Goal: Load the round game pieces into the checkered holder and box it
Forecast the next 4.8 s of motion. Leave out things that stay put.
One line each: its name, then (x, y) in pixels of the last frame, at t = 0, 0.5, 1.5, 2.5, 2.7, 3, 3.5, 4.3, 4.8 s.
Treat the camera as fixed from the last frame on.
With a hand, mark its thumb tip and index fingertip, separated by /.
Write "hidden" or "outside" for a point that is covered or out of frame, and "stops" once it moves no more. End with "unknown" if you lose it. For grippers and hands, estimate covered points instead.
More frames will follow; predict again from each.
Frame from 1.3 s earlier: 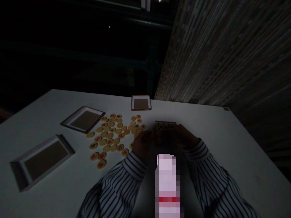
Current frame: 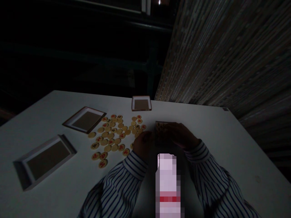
left hand: (153, 135)/(153, 134) (155, 144)/(156, 139) (159, 147)/(161, 141) (146, 156)/(150, 152) (125, 164)/(128, 156) (107, 173)/(105, 162) (107, 173)/(106, 162) (83, 150)/(89, 144) (82, 150)/(88, 145)
right hand: (166, 134)/(162, 129) (181, 136)/(178, 130) (180, 138)/(175, 133) (179, 140)/(176, 136) (168, 143)/(165, 139) (156, 146)/(152, 143) (137, 150)/(135, 147) unknown

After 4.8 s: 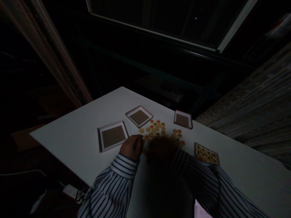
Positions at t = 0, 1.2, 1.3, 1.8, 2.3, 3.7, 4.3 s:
left hand: (141, 139)/(142, 137) (151, 149)/(152, 141) (152, 149)/(152, 141) (149, 147)/(149, 141) (149, 149)/(150, 145) (163, 136)/(163, 135) (162, 139)/(162, 137)

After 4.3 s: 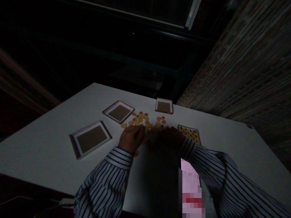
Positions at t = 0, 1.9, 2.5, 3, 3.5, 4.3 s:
round wooden game piece with red character: hidden (143, 141) (143, 141) (142, 139) (141, 131) (143, 131)
left hand: (143, 130)/(144, 128) (142, 144)/(143, 139) (143, 144)/(143, 138) (143, 141)/(144, 135) (142, 133)/(141, 127) (142, 131)/(143, 128)
right hand: (161, 138)/(160, 137) (160, 141)/(158, 137) (159, 141)/(159, 136) (160, 138)/(162, 136) (161, 137)/(159, 134) (149, 137)/(146, 131)

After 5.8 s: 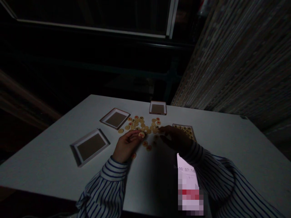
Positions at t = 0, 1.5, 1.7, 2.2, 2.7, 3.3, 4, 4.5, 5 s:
left hand: (144, 137)/(141, 132) (176, 131)/(174, 128) (179, 129)/(177, 125) (179, 131)/(177, 130) (182, 134)/(181, 132) (182, 134)/(183, 134) (182, 134)/(184, 133) (176, 132)/(175, 131) (175, 135)/(174, 132)
right hand: (162, 137)/(159, 130) (191, 130)/(186, 126) (192, 130)/(186, 127) (194, 130)/(188, 124) (191, 132)/(184, 126) (189, 137)/(184, 137) (185, 137)/(181, 132) (192, 132)/(189, 131) (189, 135)/(189, 135)

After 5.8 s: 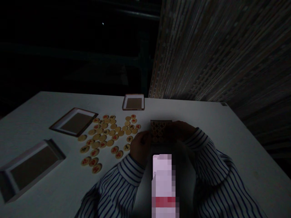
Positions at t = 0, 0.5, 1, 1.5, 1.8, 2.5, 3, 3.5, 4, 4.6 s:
round wooden game piece with red character: (134, 121) (134, 121) (134, 121) (134, 121) (134, 121) hidden hidden hidden (136, 116) (130, 106)
left hand: (150, 136)/(150, 132) (151, 136)/(150, 132) (150, 137)/(150, 133) (150, 136)/(150, 133) (149, 137)/(149, 133) (136, 120)/(135, 118) (136, 119)/(132, 120) (135, 121)/(133, 121) (137, 117)/(138, 115) (132, 109)/(132, 103)
right hand: (168, 133)/(168, 133) (168, 135)/(168, 135) (168, 135)/(169, 137) (168, 135)/(168, 137) (171, 127)/(168, 125) (166, 116)/(163, 113) (165, 110)/(162, 108) (163, 113)/(160, 111) (163, 114)/(160, 111) (166, 116)/(162, 113)

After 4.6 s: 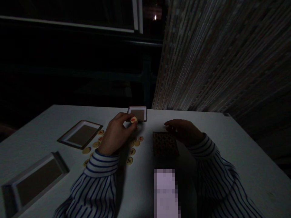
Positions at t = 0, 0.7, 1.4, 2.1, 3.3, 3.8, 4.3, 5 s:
round wooden game piece with red character: (134, 120) (160, 130) (161, 129) (161, 128) hidden hidden hidden hidden
left hand: (136, 123)/(136, 117) (159, 135)/(160, 128) (161, 136)/(160, 130) (163, 132)/(163, 129) (169, 135)/(169, 135) (169, 136)/(169, 136) (158, 134)/(159, 132) (155, 135)/(155, 136)
right hand: (168, 129)/(164, 126) (168, 132)/(166, 133) (165, 133)/(164, 130) (165, 136)/(161, 130) (172, 142)/(168, 136) (172, 142)/(169, 138) (177, 145)/(174, 142) (176, 146)/(176, 145)

